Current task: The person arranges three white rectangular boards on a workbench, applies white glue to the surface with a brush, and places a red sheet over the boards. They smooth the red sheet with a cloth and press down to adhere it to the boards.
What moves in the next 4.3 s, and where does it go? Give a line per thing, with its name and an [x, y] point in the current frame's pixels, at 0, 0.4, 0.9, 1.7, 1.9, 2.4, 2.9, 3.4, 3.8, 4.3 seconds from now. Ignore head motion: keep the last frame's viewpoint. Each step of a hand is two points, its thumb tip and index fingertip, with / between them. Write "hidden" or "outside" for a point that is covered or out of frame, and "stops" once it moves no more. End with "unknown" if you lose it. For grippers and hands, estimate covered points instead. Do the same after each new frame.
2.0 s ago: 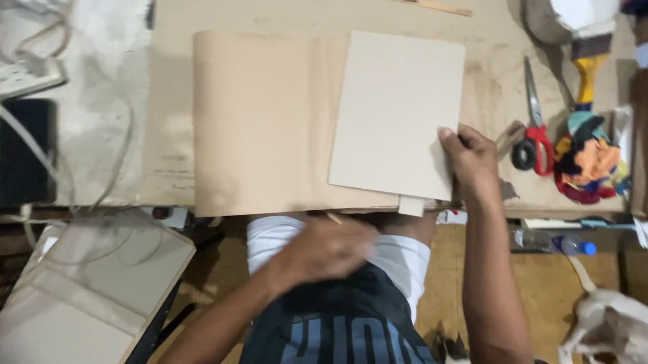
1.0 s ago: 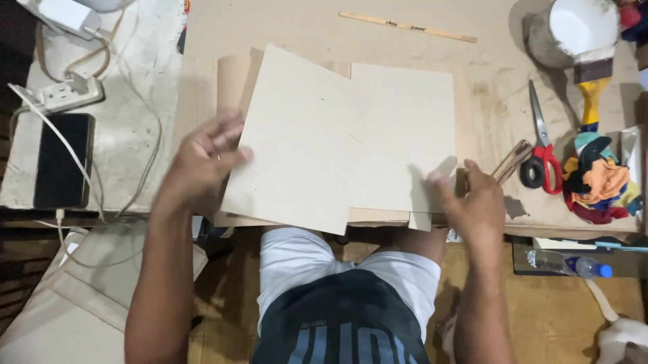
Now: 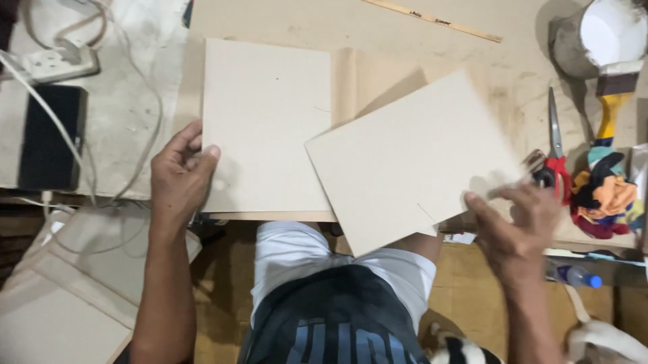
white rectangular board: [266, 128] [268, 126] [275, 129] [270, 131] [270, 131] [270, 131] [273, 136] [281, 133] [302, 135] [304, 129]
white rectangular board: [413, 162] [418, 167] [408, 160] [392, 146] [393, 148] [397, 147] [395, 148] [397, 148] [417, 134] [415, 133]
narrow white board strip: [430, 226] [430, 226] [430, 226] [416, 237] [416, 237] [426, 213] [436, 188] [440, 191] [466, 161] [466, 158]
left hand: [213, 148]/[198, 123] [219, 148]/[197, 122] [223, 149]/[207, 123] [368, 229]/[375, 199] [368, 228]/[372, 200] [389, 230]/[383, 205] [276, 212]/[203, 169] [280, 215]/[207, 173] [275, 184]/[252, 171] [273, 178]/[240, 138]
right hand: [470, 198]/[473, 194] [490, 200]/[495, 190] [474, 216]/[479, 204] [431, 241]/[422, 235] [430, 239]/[421, 238] [543, 315]/[530, 305] [447, 233]/[457, 224] [440, 225]/[456, 211] [473, 190]/[485, 167] [466, 190]/[480, 170]

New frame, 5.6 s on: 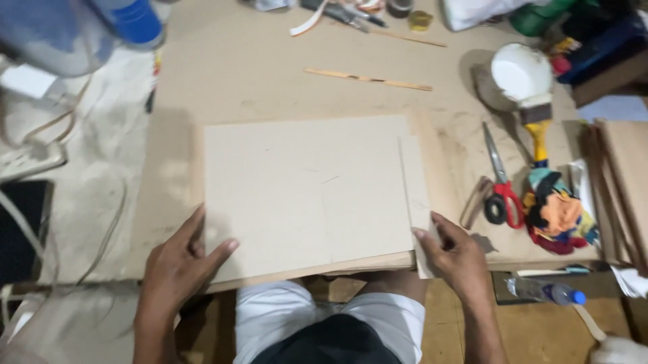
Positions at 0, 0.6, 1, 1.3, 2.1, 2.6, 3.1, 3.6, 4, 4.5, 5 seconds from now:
white rectangular board: [266, 196] [279, 195] [287, 180] [287, 180] [287, 180] [287, 180] [287, 180] [297, 166] [286, 171] [267, 176] [275, 175]
white rectangular board: [364, 188] [372, 182] [384, 177] stops
narrow white board strip: [417, 204] [426, 199] [430, 197] [433, 201] [433, 201] [433, 201] [433, 201] [433, 201] [427, 200] [439, 196] [435, 195]
brown paper sheet: [329, 268] [329, 268] [329, 268] [329, 268] [329, 268] [337, 249] [324, 250] [330, 244] [332, 181] stops
red-handled scissors: [501, 180] [501, 180] [501, 180] [502, 173] hidden hidden [536, 173] stops
multicolored cloth bundle: [557, 210] [557, 210] [557, 210] [557, 210] [571, 216] stops
flat brown folding tool: [475, 201] [475, 201] [475, 201] [477, 186] [500, 206] [514, 219] stops
left hand: [230, 244]/[200, 211] [245, 236]/[213, 203] [241, 232]/[213, 216] [213, 222]/[175, 218] [212, 213]/[184, 189] [206, 182]/[196, 151] [221, 175]/[221, 167] [281, 210]/[229, 170] [280, 218]/[222, 166] [244, 220]/[201, 173] [253, 213]/[211, 175]
right hand: [417, 235]/[431, 218] [428, 228]/[442, 212] [440, 224]/[449, 210] [467, 203]/[465, 188] [519, 214]/[528, 218] [465, 215]/[463, 205] [449, 212]/[449, 201] [434, 210]/[445, 196] [394, 222]/[447, 186] [424, 209]/[454, 181] [426, 206]/[453, 183]

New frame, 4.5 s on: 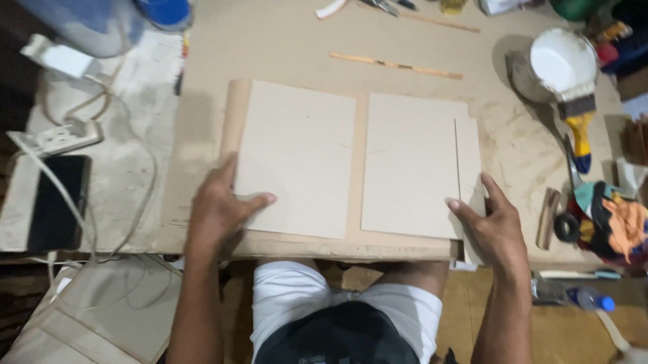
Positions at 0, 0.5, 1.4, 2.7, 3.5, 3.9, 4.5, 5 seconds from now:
narrow white board strip: [470, 189] [465, 188] [458, 189] [450, 189] [403, 170] [343, 144] [308, 164] [308, 164]
brown paper sheet: [358, 167] [358, 167] [358, 167] [358, 167] [367, 240] [360, 240] stops
left hand: [273, 202]/[232, 154] [281, 196]/[241, 156] [273, 185]/[240, 156] [278, 189]/[249, 168] [249, 174]/[252, 165] [258, 179]/[255, 165] [254, 184]/[251, 173] [250, 182]/[253, 173]
right hand: [453, 201]/[487, 174] [455, 199]/[485, 176] [451, 198]/[474, 174] [454, 203]/[473, 191] [418, 194]/[420, 177] [339, 180]/[336, 165] [476, 208]/[479, 199] [473, 207]/[478, 199]

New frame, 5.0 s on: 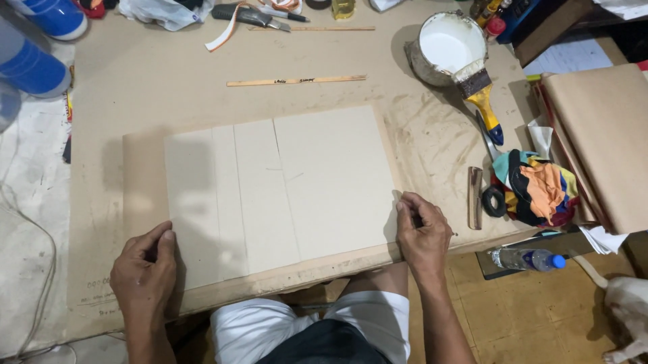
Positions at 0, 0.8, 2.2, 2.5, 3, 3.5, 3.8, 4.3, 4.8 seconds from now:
left hand: [166, 236]/[171, 225] [232, 244]/[164, 218] [206, 246]/[157, 217] [204, 246]/[162, 228] [204, 243]/[168, 266] [190, 240]/[173, 236] [183, 240]/[165, 257] [177, 231]/[170, 216] [168, 230]/[172, 217]
right hand: [401, 205]/[404, 196] [348, 224]/[395, 178] [383, 203]/[399, 184] [394, 194]/[392, 186] [398, 194]/[398, 192] [393, 192]/[392, 187] [395, 195]/[394, 192] [406, 189]/[408, 182] [393, 195]/[398, 187]

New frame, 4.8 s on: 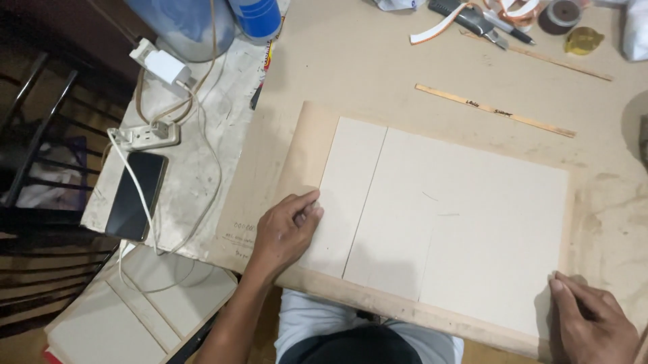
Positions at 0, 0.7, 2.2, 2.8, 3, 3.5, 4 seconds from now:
left hand: [319, 210]/[319, 194] [323, 208]/[317, 194] [299, 196]/[274, 148] [270, 175]/[258, 164] [350, 244]/[345, 222] [427, 303]/[436, 273] [427, 304]/[434, 273]
right hand: [554, 281]/[563, 274] [554, 277]/[557, 267] outside/[641, 270] outside outside outside outside

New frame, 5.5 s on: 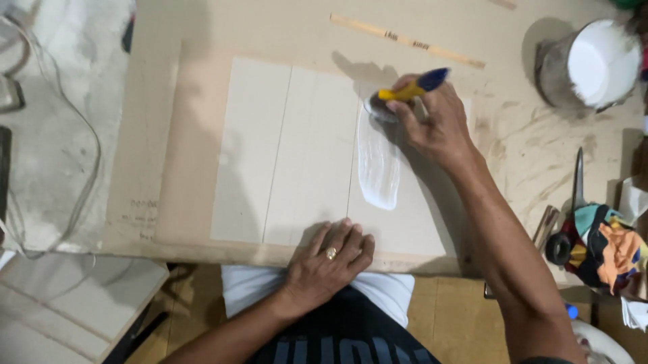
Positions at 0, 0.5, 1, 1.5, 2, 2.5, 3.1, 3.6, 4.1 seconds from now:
yellow-handled glue brush: [400, 93] [399, 69] [395, 53] [448, 60] [483, 125] [494, 138] [451, 123] [417, 57] [384, 234]
left hand: [358, 241]/[368, 239] [361, 246]/[370, 242] [360, 244]/[369, 240] [359, 250]/[369, 242] [359, 250]/[371, 240] [356, 249]/[370, 239] [357, 251]/[369, 243] [357, 249]/[369, 242] [339, 239]/[346, 213]
right hand: [399, 111]/[404, 95] [392, 87]/[397, 73] [384, 80]/[389, 70] [425, 92]/[428, 83] [457, 138]/[452, 130] [462, 146]/[458, 142] [412, 130]/[431, 145] [402, 72]/[407, 59] [375, 227]/[374, 214]

